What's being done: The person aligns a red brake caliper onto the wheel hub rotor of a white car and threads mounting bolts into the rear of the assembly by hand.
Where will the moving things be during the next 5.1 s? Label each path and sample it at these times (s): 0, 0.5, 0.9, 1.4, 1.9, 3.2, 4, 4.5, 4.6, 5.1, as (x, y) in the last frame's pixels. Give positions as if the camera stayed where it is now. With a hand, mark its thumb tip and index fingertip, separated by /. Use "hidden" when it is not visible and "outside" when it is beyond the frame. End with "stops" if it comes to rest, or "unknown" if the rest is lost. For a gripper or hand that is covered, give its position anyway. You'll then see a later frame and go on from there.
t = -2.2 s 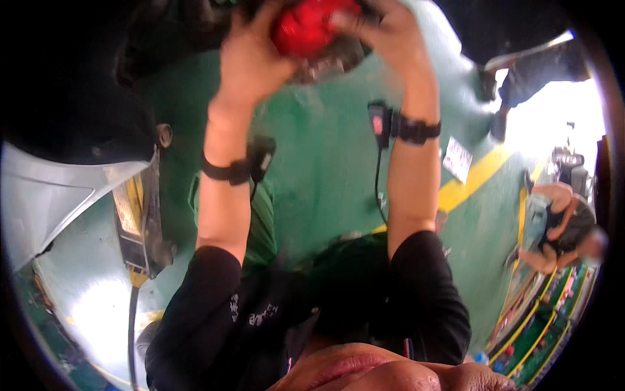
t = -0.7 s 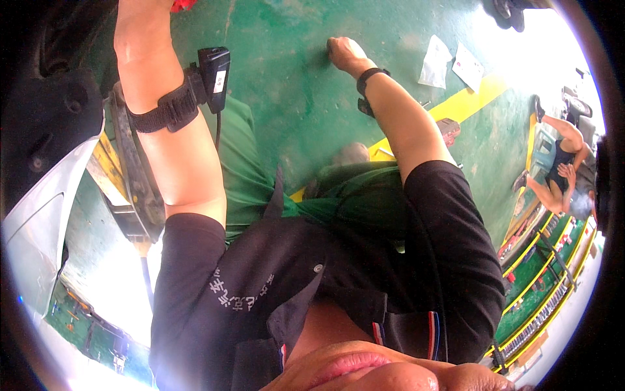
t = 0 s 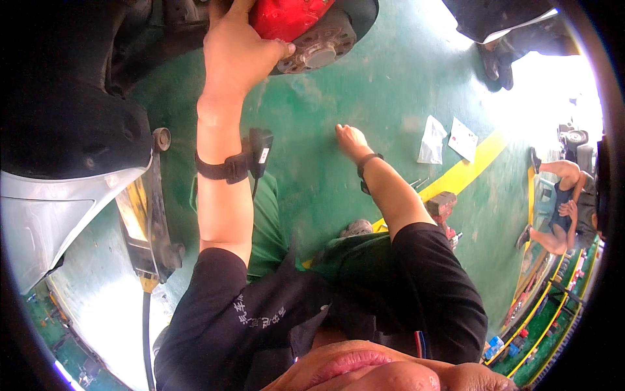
left hand: (288, 43)/outside (289, 44)/outside (281, 48)/(312, 11) (289, 44)/(317, 6) (302, 39)/(332, 3) (308, 33)/(338, 3) stops
right hand: (341, 134)/(341, 133) (341, 83)/(343, 81) (403, 23)/(400, 20) outside outside outside stops

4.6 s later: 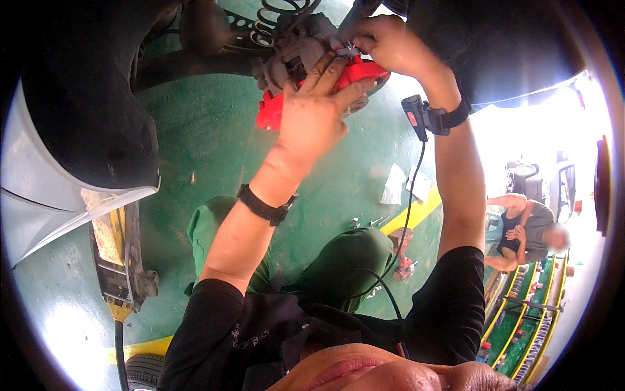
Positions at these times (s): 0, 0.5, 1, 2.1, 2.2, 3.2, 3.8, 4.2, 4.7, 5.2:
right hand: (357, 40)/(346, 36) (355, 38)/(348, 34) (346, 38)/(343, 36) (346, 37)/(346, 40) (346, 37)/(346, 39) (340, 45)/(357, 49) (347, 40)/(359, 47) (345, 40)/(353, 48) stops

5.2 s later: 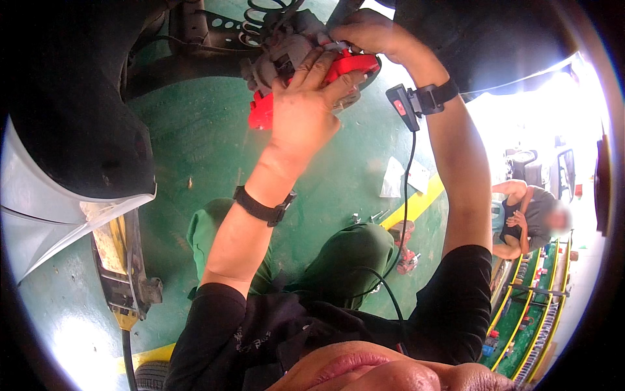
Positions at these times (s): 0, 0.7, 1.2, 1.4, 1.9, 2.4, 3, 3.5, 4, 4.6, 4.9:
right hand: (329, 36)/(342, 42) (330, 32)/(349, 42) (330, 33)/(349, 41) (332, 32)/(349, 42) (333, 39)/(343, 35) (331, 33)/(344, 39) (335, 35)/(338, 34) (334, 32)/(341, 34) (336, 33)/(339, 33) (338, 15)/(343, 29) (342, 12)/(341, 24)

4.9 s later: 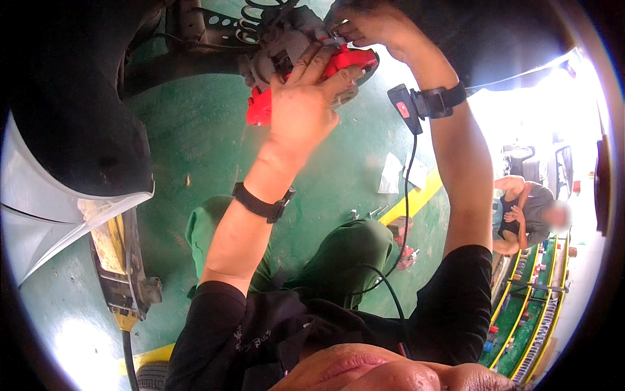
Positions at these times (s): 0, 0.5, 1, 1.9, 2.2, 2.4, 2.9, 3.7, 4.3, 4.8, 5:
right hand: (337, 9)/(337, 20) (342, 10)/(338, 19) (341, 14)/(338, 21) (342, 8)/(334, 19) (345, 18)/(347, 15) (354, 15)/(347, 20) (350, 10)/(345, 18) (346, 11)/(346, 17) (348, 19)/(350, 26) (353, 7)/(351, 17) (349, 10)/(348, 21)

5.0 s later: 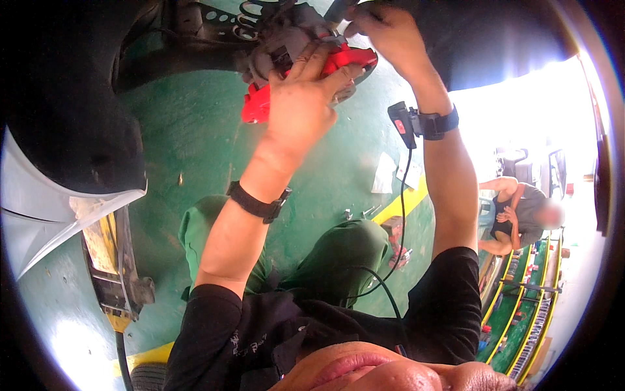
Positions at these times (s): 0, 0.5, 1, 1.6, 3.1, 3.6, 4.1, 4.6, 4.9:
red brake caliper cover: (312, 71) (313, 71) (333, 76) (324, 70) stops
small silver mounting bolt: hidden hidden hidden hidden hidden hidden (314, 36) (321, 37) (328, 38)
left hand: (330, 91)/(355, 69) (328, 93)/(356, 70) (336, 95)/(365, 74) (306, 88)/(340, 62) (305, 91)/(340, 63) (308, 87)/(339, 58) (308, 91)/(340, 61) (311, 92)/(346, 62) (311, 92)/(347, 62)
right hand: (353, 9)/(351, 20) (344, 14)/(348, 20) (342, 42)/(342, 36) (301, 33)/(306, 26) (316, 33)/(320, 31) (315, 28)/(317, 31) (304, 34)/(308, 35) (316, 33)/(317, 38) (325, 33)/(322, 38)

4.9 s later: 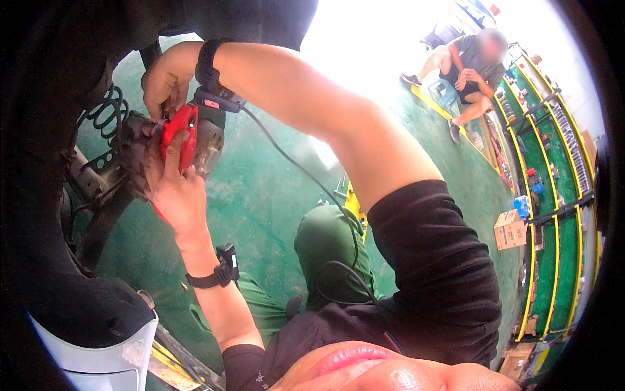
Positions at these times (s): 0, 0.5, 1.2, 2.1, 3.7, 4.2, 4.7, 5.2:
right hand: (154, 123)/(159, 124) (148, 129)/(161, 125) (151, 131)/(160, 127) (157, 115)/(155, 122) (150, 125)/(156, 126) (152, 127)/(162, 124) (162, 111)/(176, 108) (179, 100)/(179, 94)

